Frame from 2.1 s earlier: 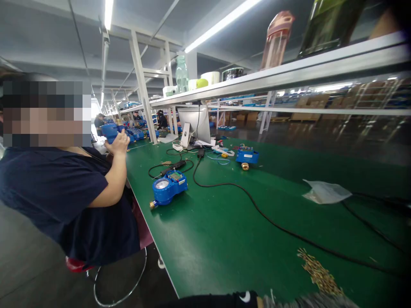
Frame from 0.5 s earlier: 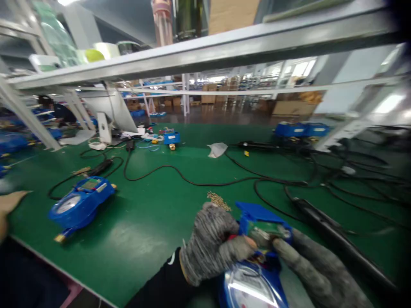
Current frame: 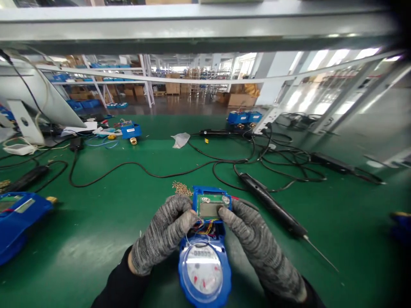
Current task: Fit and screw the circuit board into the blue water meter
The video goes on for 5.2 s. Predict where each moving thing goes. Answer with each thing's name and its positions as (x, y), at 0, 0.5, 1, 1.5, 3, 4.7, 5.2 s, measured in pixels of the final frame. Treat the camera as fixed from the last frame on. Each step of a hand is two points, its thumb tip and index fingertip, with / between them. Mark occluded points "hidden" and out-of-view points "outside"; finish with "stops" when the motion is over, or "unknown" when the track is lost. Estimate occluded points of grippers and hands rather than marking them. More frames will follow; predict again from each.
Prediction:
green circuit board with LCD: (211, 205) (210, 203) (211, 198) (219, 204) (208, 214) hidden hidden
left hand: (194, 215)/(193, 214) (193, 214)/(184, 219) (184, 236)/(178, 229) (198, 227)/(198, 227) (198, 226)/(179, 217) (188, 240)/(181, 210) (186, 242)/(187, 243)
right hand: (223, 207)/(212, 202) (220, 206)/(210, 201) (222, 201)/(209, 196) (233, 207)/(221, 205) (227, 224)/(219, 215) unknown

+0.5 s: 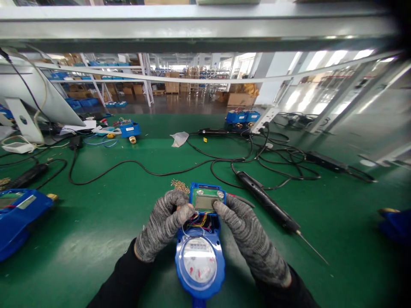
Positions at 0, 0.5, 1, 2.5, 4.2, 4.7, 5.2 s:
green circuit board with LCD: (207, 199) (207, 194) (214, 199) (205, 209) hidden hidden hidden
left hand: (190, 210)/(182, 214) (181, 230)/(175, 223) (195, 222)/(195, 222) (195, 221)/(177, 213) (185, 235)/(179, 206) (183, 236)/(185, 237) (191, 226)/(190, 227)
right hand: (216, 202)/(207, 197) (218, 197)/(205, 193) (227, 202)/(217, 200) (222, 219)/(215, 210) unknown

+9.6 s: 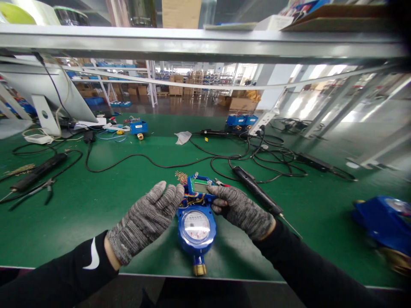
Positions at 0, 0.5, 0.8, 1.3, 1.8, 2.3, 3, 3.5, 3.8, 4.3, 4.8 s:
left hand: (163, 206)/(182, 197) (178, 215)/(185, 215) (184, 208)/(188, 209) (184, 200)/(182, 199) (182, 211)/(182, 210) (188, 197)/(186, 196) (178, 204)/(181, 194) (180, 203)/(179, 201) (187, 200)/(186, 200) (191, 207)/(190, 201) (189, 203)/(187, 199)
right hand: (209, 187)/(219, 196) (210, 189)/(217, 196) (212, 188)/(218, 199) (211, 188)/(215, 198) (209, 188)/(217, 199) (212, 187)/(218, 198) (212, 187)/(217, 198) (213, 188)/(213, 199) (213, 189)/(207, 196) (211, 188)/(205, 198) (205, 189)/(209, 203)

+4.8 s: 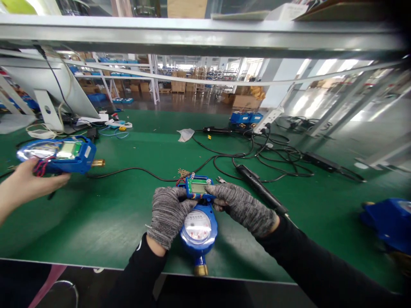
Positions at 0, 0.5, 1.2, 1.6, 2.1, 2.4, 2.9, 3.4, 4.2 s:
left hand: (192, 201)/(189, 197) (193, 194)/(174, 163) (196, 198)/(194, 180) (197, 197)/(195, 180) (196, 196)/(193, 183) (195, 197)/(191, 182) (199, 196)/(193, 182) stops
right hand: (209, 187)/(213, 201) (208, 186)/(215, 200) (204, 186)/(210, 191) (216, 190)/(209, 177) (211, 191)/(203, 181) (209, 192)/(201, 181) (214, 193)/(208, 177) (205, 196)/(204, 179) (204, 200)/(203, 177)

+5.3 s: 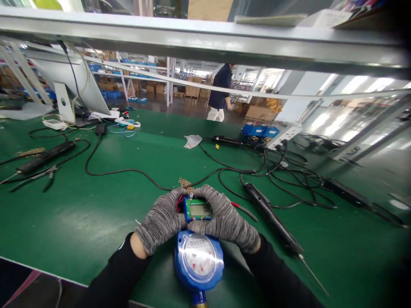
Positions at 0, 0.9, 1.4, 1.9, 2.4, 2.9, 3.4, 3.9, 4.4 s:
left hand: (200, 216)/(193, 195) (175, 207)/(176, 204) (170, 214)/(171, 211) (168, 222)/(167, 219) (198, 222)/(191, 194) (201, 224)/(194, 197) (201, 222)/(192, 197) (197, 231)/(189, 196) (176, 226)/(175, 207)
right hand: (188, 226)/(191, 195) (189, 225)/(193, 197) (183, 223)/(187, 196) (183, 226)/(186, 197) (183, 227)/(187, 195) (219, 223)/(218, 189) (225, 255)/(223, 221) (197, 214)/(197, 196) (196, 217)/(198, 198)

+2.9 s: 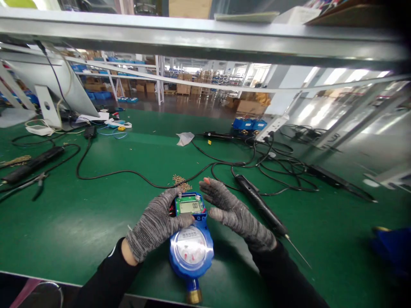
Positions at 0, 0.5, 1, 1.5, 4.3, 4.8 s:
black electric screwdriver: (262, 205) (262, 205) (262, 205) (262, 205) hidden (306, 180)
left hand: (193, 216)/(186, 192) (193, 214)/(184, 192) (190, 223)/(182, 192) (170, 220)/(167, 202) (194, 221)/(189, 204) (189, 222)/(192, 217)
right hand: (209, 213)/(208, 182) (215, 241)/(213, 211) (188, 207)/(188, 190) (188, 210)/(189, 193) unknown

